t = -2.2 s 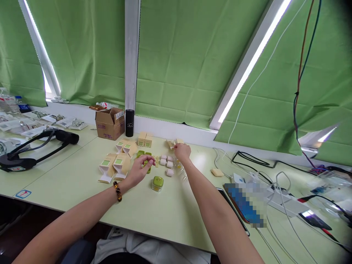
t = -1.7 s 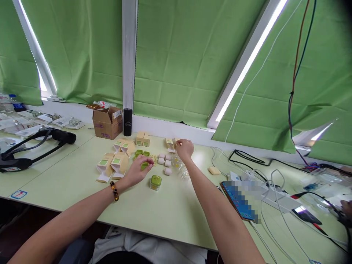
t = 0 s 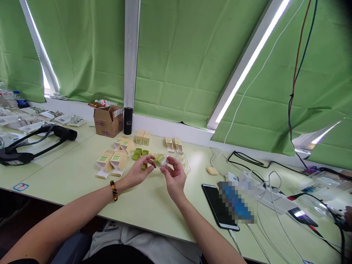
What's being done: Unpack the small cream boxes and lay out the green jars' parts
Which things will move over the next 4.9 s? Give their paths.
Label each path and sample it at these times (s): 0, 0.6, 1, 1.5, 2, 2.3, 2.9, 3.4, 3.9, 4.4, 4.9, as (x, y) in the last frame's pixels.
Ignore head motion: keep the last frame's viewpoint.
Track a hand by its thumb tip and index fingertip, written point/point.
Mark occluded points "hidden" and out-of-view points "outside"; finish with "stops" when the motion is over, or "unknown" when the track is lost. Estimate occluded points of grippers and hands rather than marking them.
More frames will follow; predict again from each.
green jar base: (159, 159) (160, 162) (153, 163) (157, 163) (152, 165) (143, 156) (145, 158) stops
clear plastic jar cover: (163, 162) (163, 160) (161, 163) (160, 166) (156, 163) (161, 164) (169, 164) (171, 163) (168, 164) (183, 157) (177, 166)
left hand: (155, 166)/(154, 159) (159, 172)/(164, 170) (153, 166)/(158, 167) (154, 168)/(158, 162) (151, 158)/(154, 158) (144, 151)/(147, 154) stops
right hand: (162, 167)/(168, 158) (163, 170)/(163, 163) (157, 176)/(156, 168) (155, 170)/(162, 160) (155, 172)/(158, 162) (161, 170)/(166, 160) (164, 171)/(176, 162) (168, 166)/(177, 157) (163, 171)/(170, 156) (179, 161)/(183, 150) (175, 168)/(175, 162)

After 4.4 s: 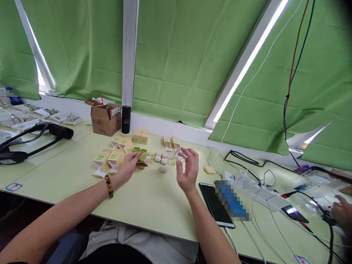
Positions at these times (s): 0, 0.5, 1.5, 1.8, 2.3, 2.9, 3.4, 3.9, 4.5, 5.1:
green jar base: (142, 157) (143, 157) (143, 157) (143, 157) (147, 162) (155, 164) (154, 163) (155, 164) (157, 165) hidden
clear plastic jar cover: (180, 156) (175, 165) (173, 170) (172, 170) hidden hidden hidden hidden hidden hidden
white rounded jar insert: (147, 159) (147, 159) (147, 160) (147, 160) (150, 163) (155, 168) (153, 166) (150, 165) (153, 165) (155, 166)
left hand: (144, 152)/(146, 155) (144, 152)/(146, 154) (144, 152)/(147, 154) (144, 152)/(146, 154) (151, 160)/(154, 161) (151, 164)/(150, 156) (155, 169)/(153, 156) (152, 161)/(153, 170) (152, 170)/(157, 160) (153, 170)/(160, 160)
right hand: (177, 160)/(181, 149) (173, 167)/(173, 161) (178, 168)/(174, 169) (178, 166)/(175, 166) (150, 171)/(156, 158) (158, 170)/(159, 161) (164, 167)/(167, 159) (158, 169)/(156, 159) stops

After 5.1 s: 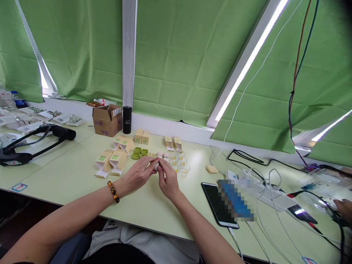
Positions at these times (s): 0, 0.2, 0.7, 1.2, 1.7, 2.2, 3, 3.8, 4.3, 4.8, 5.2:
green jar base: hidden hidden hidden (159, 162) (161, 161) (172, 155) (175, 155) (166, 158) (157, 159) (159, 163) (159, 164)
white rounded jar insert: (156, 166) (156, 166) (156, 166) (150, 158) (141, 149) (150, 152) (159, 166) (159, 165) hidden hidden hidden
left hand: (154, 170)/(161, 160) (154, 169)/(161, 160) (154, 168)/(161, 162) (148, 161)/(151, 154) (139, 149)/(143, 147) (150, 156)/(149, 147) (159, 168)/(158, 167) (153, 157)/(157, 153) (154, 163)/(156, 153) (158, 165)/(156, 165) (154, 163)/(157, 160)
right hand: (160, 167)/(155, 157) (159, 167)/(154, 157) (160, 165)/(154, 157) (159, 167)/(159, 156) (161, 166)/(163, 156) (171, 159)/(175, 151) (173, 158)/(179, 150) (167, 160)/(170, 152) (159, 167)/(161, 155) (157, 168)/(160, 158) (157, 169)/(160, 158)

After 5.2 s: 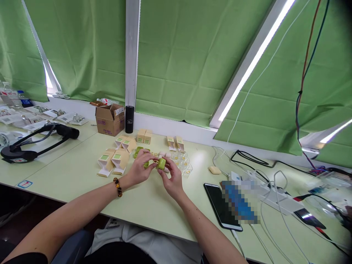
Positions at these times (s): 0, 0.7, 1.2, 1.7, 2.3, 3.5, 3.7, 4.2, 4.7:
small yellow ring clip: (157, 161) (155, 162) (156, 162) hidden hidden hidden hidden (161, 166) (161, 166)
left hand: (156, 163)/(159, 160) (155, 163)/(156, 166) (157, 163)/(159, 159) (153, 163)/(159, 158) (154, 167)/(161, 158) (158, 171)/(162, 163) (158, 170)/(162, 163) (156, 168)/(162, 162) (156, 168)/(161, 161)
right hand: (159, 169)/(162, 158) (159, 170)/(160, 158) (160, 168)/(161, 156) (160, 168)/(163, 157) (160, 171)/(163, 160) (166, 167)/(161, 168) stops

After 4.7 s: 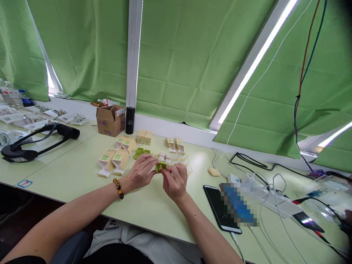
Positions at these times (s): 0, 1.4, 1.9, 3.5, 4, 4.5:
green jar base: (160, 167) (145, 146) (144, 146) (137, 163) stops
small yellow ring clip: (161, 167) (155, 164) (151, 161) stops
left hand: (156, 169)/(161, 162) (145, 147)/(144, 146) (143, 146)/(143, 150) (132, 164)/(132, 168) unknown
right hand: (165, 170)/(160, 171) (157, 163)/(154, 165) (153, 161)/(150, 162) (148, 180)/(145, 171) stops

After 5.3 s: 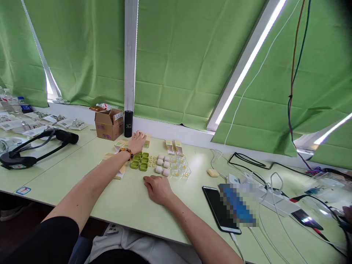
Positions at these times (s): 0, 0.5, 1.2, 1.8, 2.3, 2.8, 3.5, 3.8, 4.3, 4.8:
cream carton with green label: (146, 143) (147, 143) (157, 162) (154, 171) (157, 169) (155, 166) stops
left hand: (141, 145)/(146, 138) (144, 145)/(148, 142) (153, 152)/(148, 147) (147, 159)/(148, 158) (154, 170)/(155, 161) (152, 173)/(156, 161) (151, 173)/(158, 164) (151, 174)/(158, 167) (151, 174)/(156, 164) (152, 175)/(158, 160)
right hand: (148, 183)/(147, 184) (148, 184)/(147, 183) (162, 167)/(159, 169) (158, 171)/(159, 162) (163, 167)/(160, 166) (159, 172)/(163, 161) (158, 174)/(161, 161) (157, 176)/(162, 159) (164, 169)/(167, 160) (170, 171)/(161, 166)

